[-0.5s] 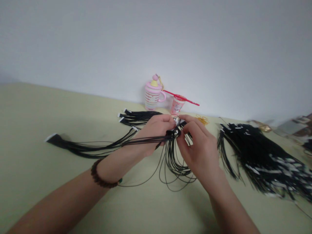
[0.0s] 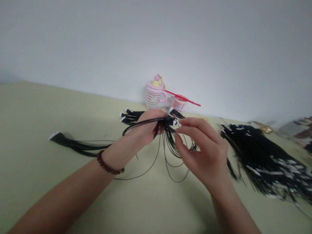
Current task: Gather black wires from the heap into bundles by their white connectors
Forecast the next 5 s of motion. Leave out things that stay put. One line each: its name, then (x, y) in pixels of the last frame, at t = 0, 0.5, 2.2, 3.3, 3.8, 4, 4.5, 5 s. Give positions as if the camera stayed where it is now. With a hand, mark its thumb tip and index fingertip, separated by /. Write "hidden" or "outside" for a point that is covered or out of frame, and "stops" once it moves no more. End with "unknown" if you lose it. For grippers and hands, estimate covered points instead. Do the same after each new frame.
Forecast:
looped black wire bundle with white connectors: (170, 131) (173, 135) (173, 134) (173, 135) stops
right hand: (182, 135)/(176, 131) (176, 130)/(171, 127) (183, 148)/(187, 125) (236, 121)/(234, 120) (194, 134)/(194, 141) stops

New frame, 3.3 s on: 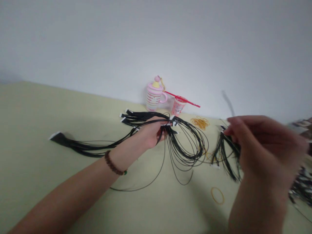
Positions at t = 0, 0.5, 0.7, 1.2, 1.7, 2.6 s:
right hand: (234, 121)/(232, 121) (193, 134)/(194, 140) (193, 134)/(193, 140) (194, 134)/(194, 140) (194, 136)/(193, 141) (191, 133)/(192, 142)

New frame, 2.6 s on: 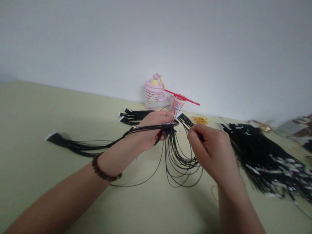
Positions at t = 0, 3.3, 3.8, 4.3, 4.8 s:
right hand: (190, 133)/(191, 142) (189, 137)/(184, 140) (189, 134)/(186, 142) (186, 132)/(189, 142) (184, 130)/(187, 137)

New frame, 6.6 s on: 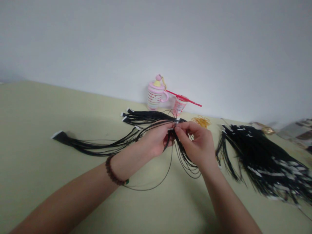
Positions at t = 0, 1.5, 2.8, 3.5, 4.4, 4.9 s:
left hand: (176, 124)/(176, 125) (170, 124)/(168, 119) (181, 119)/(176, 125) (181, 120)/(176, 125) (182, 122)/(178, 128) (183, 124)/(179, 130)

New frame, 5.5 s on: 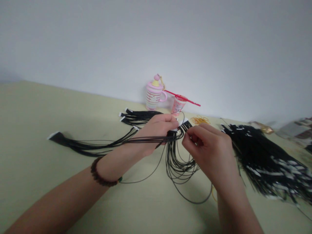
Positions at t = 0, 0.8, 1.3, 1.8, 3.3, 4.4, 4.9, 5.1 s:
looped black wire bundle with white connectors: (173, 142) (172, 142) (173, 142) (173, 143) (174, 144) (168, 129) stops
left hand: (181, 125)/(177, 130) (181, 123)/(176, 129) (181, 124)/(176, 130) (179, 124)/(177, 131) (181, 126)/(178, 132) (169, 118)/(168, 113) (166, 118)/(166, 113) (162, 118)/(161, 114)
right hand: (189, 134)/(189, 142) (188, 135)/(189, 141) (187, 133)/(188, 140) (186, 133)/(190, 141) (187, 133)/(192, 143) (168, 149)/(165, 149) (178, 144)/(173, 140) (286, 117)/(278, 113)

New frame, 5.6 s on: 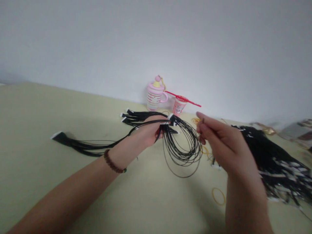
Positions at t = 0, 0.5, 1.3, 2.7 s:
left hand: (171, 121)/(170, 119) (178, 120)/(174, 125) (181, 119)/(176, 124) (180, 118)/(174, 124)
right hand: (200, 128)/(193, 117) (186, 130)/(184, 130) (187, 130)/(183, 130) (187, 131)/(185, 132)

